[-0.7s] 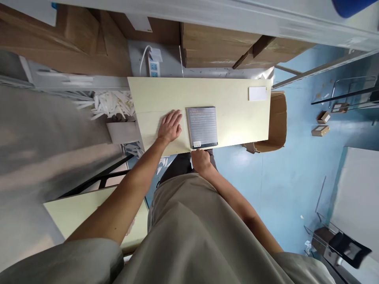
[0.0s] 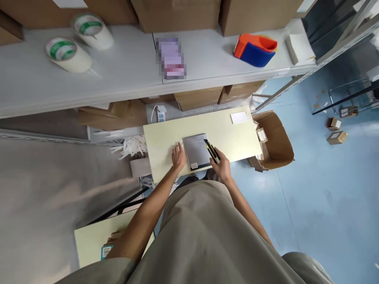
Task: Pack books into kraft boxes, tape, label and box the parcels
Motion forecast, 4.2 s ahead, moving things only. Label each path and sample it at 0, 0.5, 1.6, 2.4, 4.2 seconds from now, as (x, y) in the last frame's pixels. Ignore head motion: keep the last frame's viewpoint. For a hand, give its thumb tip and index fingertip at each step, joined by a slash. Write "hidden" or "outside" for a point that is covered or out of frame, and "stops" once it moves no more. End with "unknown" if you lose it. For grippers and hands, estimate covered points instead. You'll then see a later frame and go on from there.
yellow and black utility knife: (212, 151) (217, 56) stops
grey book: (197, 151) (197, 151) (203, 149) (213, 132) (194, 146)
left hand: (184, 153)/(180, 142) (214, 96)/(210, 74) (197, 154)/(193, 149) (197, 145)/(199, 140) (196, 149)/(187, 140)
right hand: (211, 158)/(213, 147) (218, 68)/(221, 63) (208, 146)/(210, 146) (224, 128)/(219, 126) (195, 141)/(194, 149)

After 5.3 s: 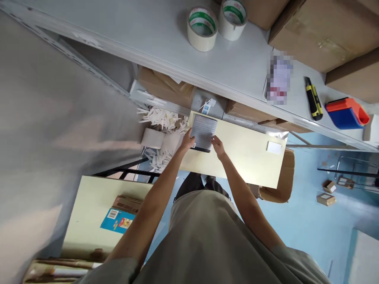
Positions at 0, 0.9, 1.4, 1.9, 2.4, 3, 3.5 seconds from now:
kraft box with white labels: outside outside outside outside outside (200, 264) (249, 206)
left hand: (198, 136)/(196, 129) outside outside outside outside (154, 283)/(145, 259) unknown
right hand: (209, 138)/(209, 136) (177, 252)/(175, 236) outside outside outside/(160, 282) (244, 254)/(237, 226) (275, 209)/(274, 199)

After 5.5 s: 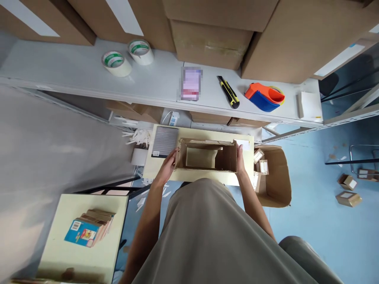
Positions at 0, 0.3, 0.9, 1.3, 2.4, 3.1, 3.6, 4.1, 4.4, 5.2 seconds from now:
orange and blue tape dispenser: (264, 97) (264, 97) (264, 97) (264, 97) (264, 97) (264, 97) (264, 97) (262, 96) (238, 133) (187, 169)
left hand: (175, 153)/(180, 147) (174, 153)/(180, 148) (178, 156)/(181, 149) (179, 159)/(182, 152) (190, 163)/(178, 141) (187, 151)/(185, 151) (203, 139)/(193, 127) (244, 129)/(240, 117) (223, 153)/(219, 147) (159, 164)/(175, 163)

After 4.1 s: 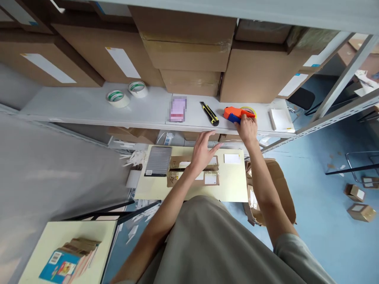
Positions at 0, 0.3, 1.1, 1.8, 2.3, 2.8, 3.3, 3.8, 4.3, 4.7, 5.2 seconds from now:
kraft box with white labels: (193, 171) (193, 171) (193, 171) (193, 171) (193, 171) (193, 171) (196, 170) (196, 172) (198, 173) (200, 175) (200, 175)
orange and blue tape dispenser: (239, 115) (216, 147) (166, 184) (161, 192) (151, 175) (152, 171) (159, 174) (195, 174) (202, 174) (249, 176) (244, 177)
left hand: (221, 143)/(216, 133) (203, 166)/(201, 161) (143, 179)/(160, 178) (150, 180)/(159, 182) (162, 169)/(167, 173) (174, 170)/(175, 169) (177, 176)/(177, 169) (174, 177)/(174, 167) (176, 169)/(175, 169) (177, 170)/(177, 169) (179, 169)/(179, 168)
right hand: (236, 123)/(240, 117) (213, 155)/(218, 151) (166, 193)/(177, 185) (158, 197)/(177, 194) (145, 178)/(170, 180) (145, 174)/(170, 174) (153, 178)/(174, 175) (188, 177)/(204, 178) (195, 176)/(209, 176) (240, 178)/(256, 179) (240, 179)/(249, 180)

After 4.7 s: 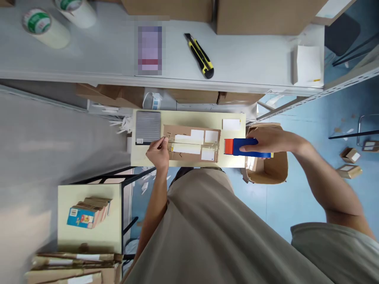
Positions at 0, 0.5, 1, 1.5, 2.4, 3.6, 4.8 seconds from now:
kraft box with white labels: (192, 144) (193, 144) (192, 143) (195, 145) (191, 144) (182, 140) (191, 141)
orange and blue tape dispenser: (248, 148) (242, 147) (240, 145) (250, 79) (249, 59) stops
left hand: (164, 139)/(164, 138) (166, 137)/(166, 137) (166, 138)/(164, 137) (242, 107)/(250, 83) unknown
right hand: (237, 150)/(256, 151) (237, 149)/(247, 150) (233, 149)/(239, 149) (248, 95)/(256, 86) (216, 140)/(217, 148) (207, 139)/(212, 138) (219, 143)/(221, 127)

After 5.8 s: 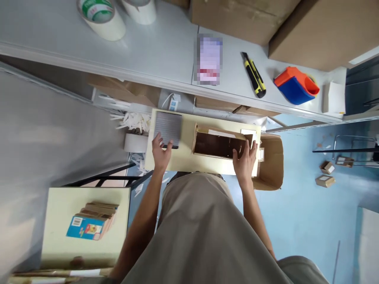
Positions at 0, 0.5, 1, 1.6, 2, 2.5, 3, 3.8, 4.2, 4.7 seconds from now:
grey book: (168, 130) (167, 131) (167, 131) (165, 120) (240, 135) (243, 144) (224, 146) (219, 147) (219, 147) hidden
left hand: (170, 141)/(160, 133) (161, 131)/(154, 131) (160, 133)/(156, 130) (152, 129)/(150, 123) (203, 138)/(200, 127) (220, 140)/(222, 135) (208, 145)/(214, 143) (205, 156)/(205, 135) (208, 161)/(204, 143) (198, 142)/(194, 134)
right hand: (235, 149)/(246, 138) (216, 156)/(228, 147) (212, 154)/(222, 146) (229, 151)/(228, 140) (229, 154)/(230, 132) (236, 154)/(240, 131) (235, 154)/(238, 134) (221, 161)/(227, 141) (231, 137)/(240, 124) (235, 148)/(233, 145)

